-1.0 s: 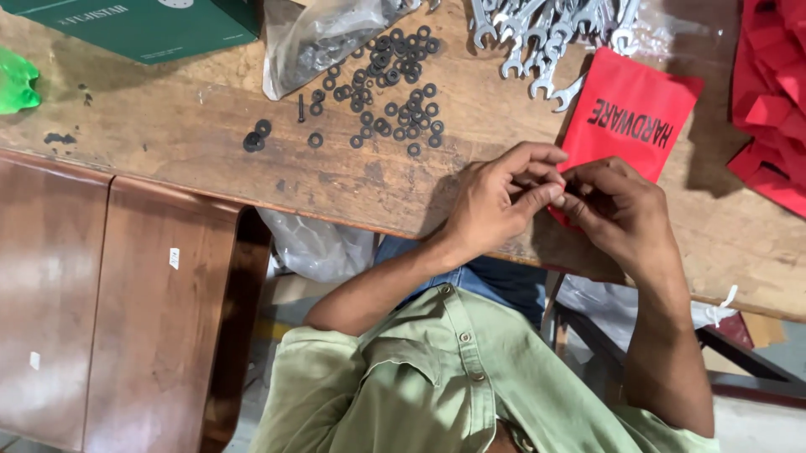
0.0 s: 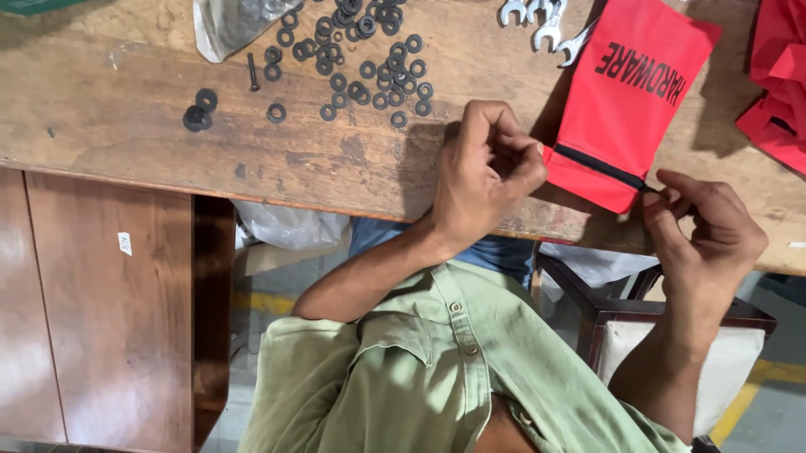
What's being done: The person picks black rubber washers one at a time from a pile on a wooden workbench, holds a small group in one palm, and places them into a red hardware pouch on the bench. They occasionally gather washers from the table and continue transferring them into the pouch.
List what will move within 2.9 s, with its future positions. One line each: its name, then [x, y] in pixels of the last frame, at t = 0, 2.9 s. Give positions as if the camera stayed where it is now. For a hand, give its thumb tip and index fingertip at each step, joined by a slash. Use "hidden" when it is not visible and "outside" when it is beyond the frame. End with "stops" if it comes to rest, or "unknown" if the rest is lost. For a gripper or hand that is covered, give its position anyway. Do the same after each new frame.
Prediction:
left hand: [540, 151]/[510, 131] [554, 159]/[564, 124]
right hand: [654, 202]/[665, 183] [530, 147]/[477, 66]

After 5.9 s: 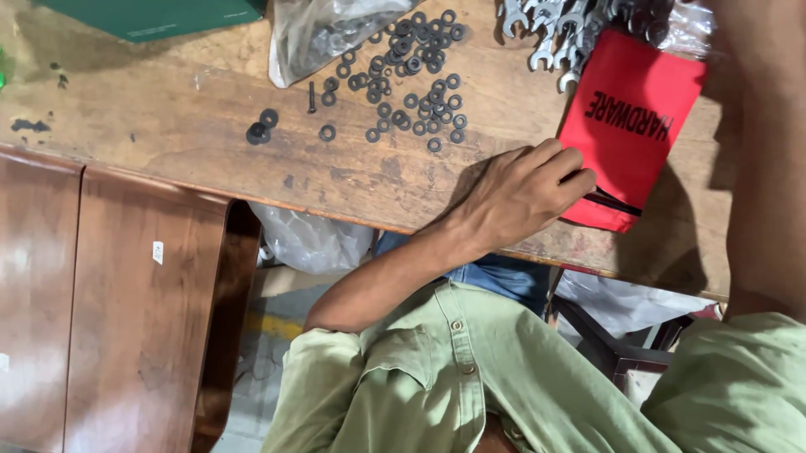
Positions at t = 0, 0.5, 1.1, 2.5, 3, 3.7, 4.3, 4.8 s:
red hardware pouch: [627, 131] [623, 138] [610, 147] [630, 177] stops
small silver wrench: hidden hidden [603, 236] [569, 73] hidden hidden [445, 1] [446, 21]
left hand: [570, 191]/[575, 184] [571, 193]/[580, 177] [573, 196]/[576, 178] [489, 160]/[489, 152] [391, 130]/[374, 112] [386, 121]/[372, 89] [386, 119]/[379, 70] [359, 136]/[396, 88]

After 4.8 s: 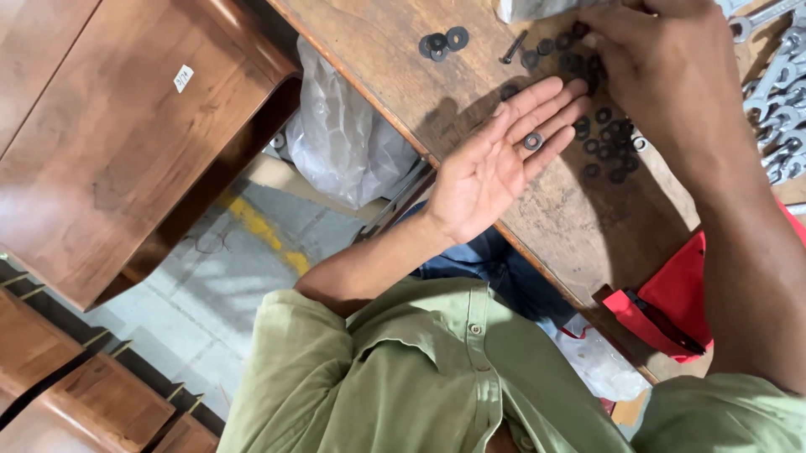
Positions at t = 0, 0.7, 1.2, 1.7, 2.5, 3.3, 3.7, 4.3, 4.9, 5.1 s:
small silver wrench: [660, 68] [650, 95] [626, 119] [601, 144] hidden [659, 63] [603, 132] [727, 150] hidden hidden
black washer: [533, 141] [536, 141] [528, 159] [531, 154] [528, 156] [532, 152] stops
left hand: [502, 105]/[557, 86] [497, 103]/[561, 87] [489, 121]/[558, 110] [492, 112]/[555, 109] [489, 118]/[558, 108] [491, 116]/[559, 106] [484, 109]/[556, 98] stops
right hand: [608, 40]/[594, 21] [588, 111]/[587, 91] [547, 68]/[540, 48] [559, 135]/[548, 112] [586, 61]/[584, 41] [621, 66]/[613, 43] [558, 129]/[549, 113] [696, 145]/[687, 123] [648, 100]/[655, 85] [659, 114]/[666, 102]

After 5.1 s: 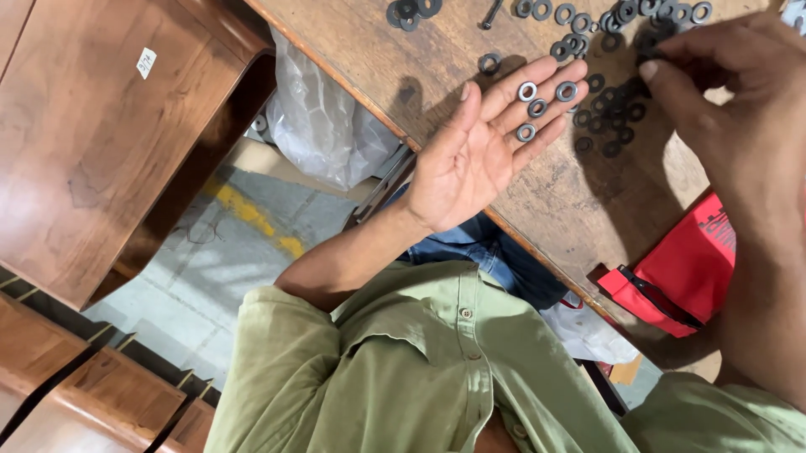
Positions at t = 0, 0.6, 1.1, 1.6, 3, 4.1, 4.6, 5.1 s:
black washer: [525, 132] [536, 127] hidden hidden [576, 109] [557, 103] [557, 113] [572, 114]
black washer: [536, 108] [546, 101] [589, 85] hidden [590, 80] [565, 74] [566, 85] [583, 83]
large black washer: [565, 91] [576, 83] [622, 66] hidden [624, 60] [598, 50] [598, 63] [614, 59]
black washer: [526, 92] [538, 84] [578, 66] hidden [581, 60] [552, 57] [553, 68] [569, 65]
thin black washer: hidden [592, 130] [529, 148] [531, 153] [535, 143] [519, 141] [521, 151] [531, 151]
thin black washer: hidden hidden hidden hidden [532, 159] [575, 170] [579, 184] [579, 184]
black washer: hidden hidden hidden [534, 104] [536, 96] [513, 97] [513, 107] [527, 105]
left hand: [466, 84]/[547, 70] [475, 75]/[560, 68] [471, 50]/[607, 37] [478, 54]/[597, 61] [471, 45]/[611, 32] [452, 58]/[577, 31] [448, 70]/[577, 37] [463, 65]/[593, 30]
right hand: [661, 78]/[669, 63] [595, 144]/[612, 131] [586, 144]/[581, 120] [577, 121]/[536, 80] [549, 184]/[553, 146] [601, 186]/[592, 168] [626, 114]/[632, 90] [584, 139]/[590, 122]

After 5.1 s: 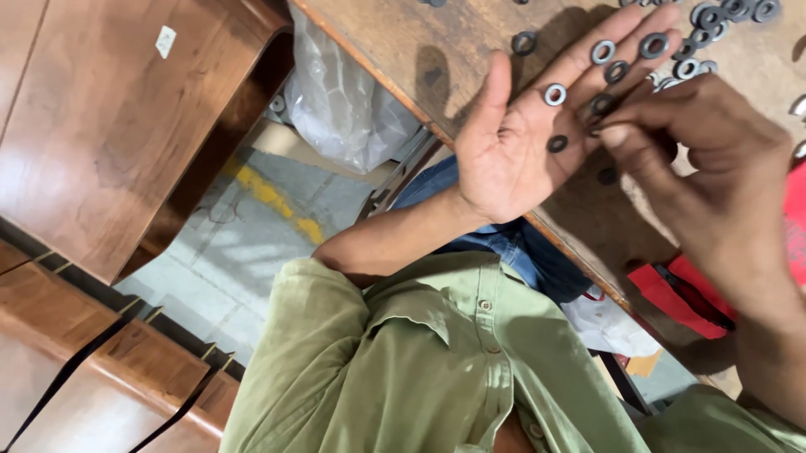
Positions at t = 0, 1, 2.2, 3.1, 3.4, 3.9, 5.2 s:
black washer: [616, 72] [600, 77] [600, 79] [598, 71] [606, 70] [601, 70] hidden
large black washer: [652, 45] [635, 52] [634, 51] [633, 44] [640, 42] [636, 43] hidden
black washer: [602, 52] [580, 60] [585, 62] [587, 54] [593, 52] [590, 53] [601, 76]
black washer: [554, 94] [540, 102] [544, 108] [544, 101] [549, 99] [545, 100] [555, 111]
black washer: [596, 130] [556, 119] [560, 121] [559, 117] [564, 115] [560, 117] [569, 127]
left hand: [488, 52]/[630, 13] [481, 62]/[617, 29] [485, 73]/[609, 27] [491, 71]/[609, 15] [492, 71]/[610, 21] [489, 66]/[607, 21] [501, 73]/[619, 39]
right hand: [615, 132]/[622, 113] [715, 150]/[713, 133] [663, 112]/[678, 93] [684, 97]/[683, 76] [631, 163]/[621, 110] [621, 152]/[613, 101] [637, 105]/[625, 73]

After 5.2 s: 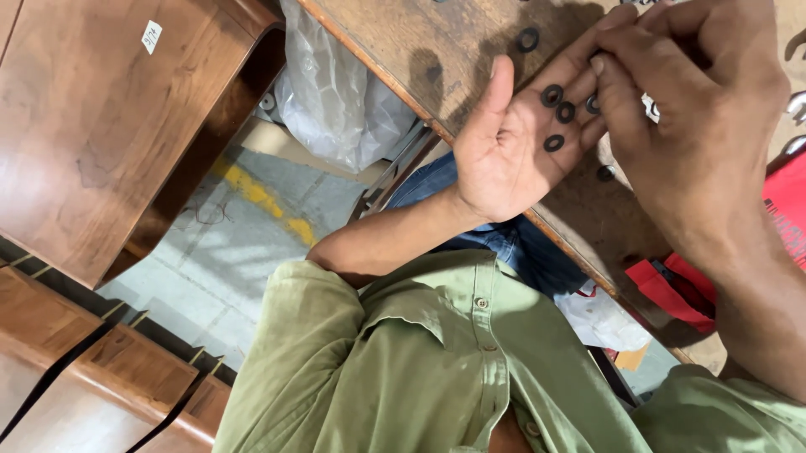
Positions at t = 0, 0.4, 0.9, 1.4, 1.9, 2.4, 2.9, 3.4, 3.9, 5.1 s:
black washer: [593, 103] [575, 96] [576, 98] [601, 114] [599, 112] [601, 105] [601, 103] [601, 105] [604, 106] [610, 109]
black washer: hidden [584, 63] [584, 64] [617, 84] [613, 82] [616, 74] [616, 71] [616, 73] [620, 75] [626, 79]
large black washer: hidden [617, 33] [617, 35] [634, 47] [652, 60] [655, 50] [654, 48] [654, 50] [656, 53] [665, 58]
black washer: [597, 60] [633, 60] [633, 60] hidden hidden hidden hidden hidden hidden hidden
black washer: [552, 96] [527, 99] [528, 97] [559, 105] [556, 104] [557, 96] [557, 95] [558, 97] [560, 97] [566, 96]
black washer: [565, 112] [545, 112] [544, 111] [571, 122] [568, 120] [569, 113] [569, 113] [570, 114] [573, 114] [579, 115]
black washer: hidden [601, 84] [602, 85] [625, 109] [625, 105] [628, 97] [628, 95] [628, 96] [629, 98] [637, 104]
black washer: hidden hidden [634, 112] [627, 84] [618, 52] [619, 43] [619, 40] [619, 42] [622, 45] [630, 48]
left hand: [497, 56]/[617, 21] [467, 67]/[588, 16] [466, 65]/[588, 18] [513, 66]/[615, 42] [513, 61]/[624, 32] [514, 53]/[626, 25] [508, 56]/[627, 19] [507, 56]/[629, 21] [512, 55]/[636, 21] [518, 47]/[636, 32]
right hand: [635, 89]/[625, 54] [705, 111]/[704, 97] [650, 130]/[651, 104] [644, 78]/[654, 55] [671, 147]/[668, 83] [647, 154]/[659, 55] [643, 162]/[637, 87] [605, 180]/[584, 111] [594, 194]/[576, 126] [599, 282]/[601, 262]

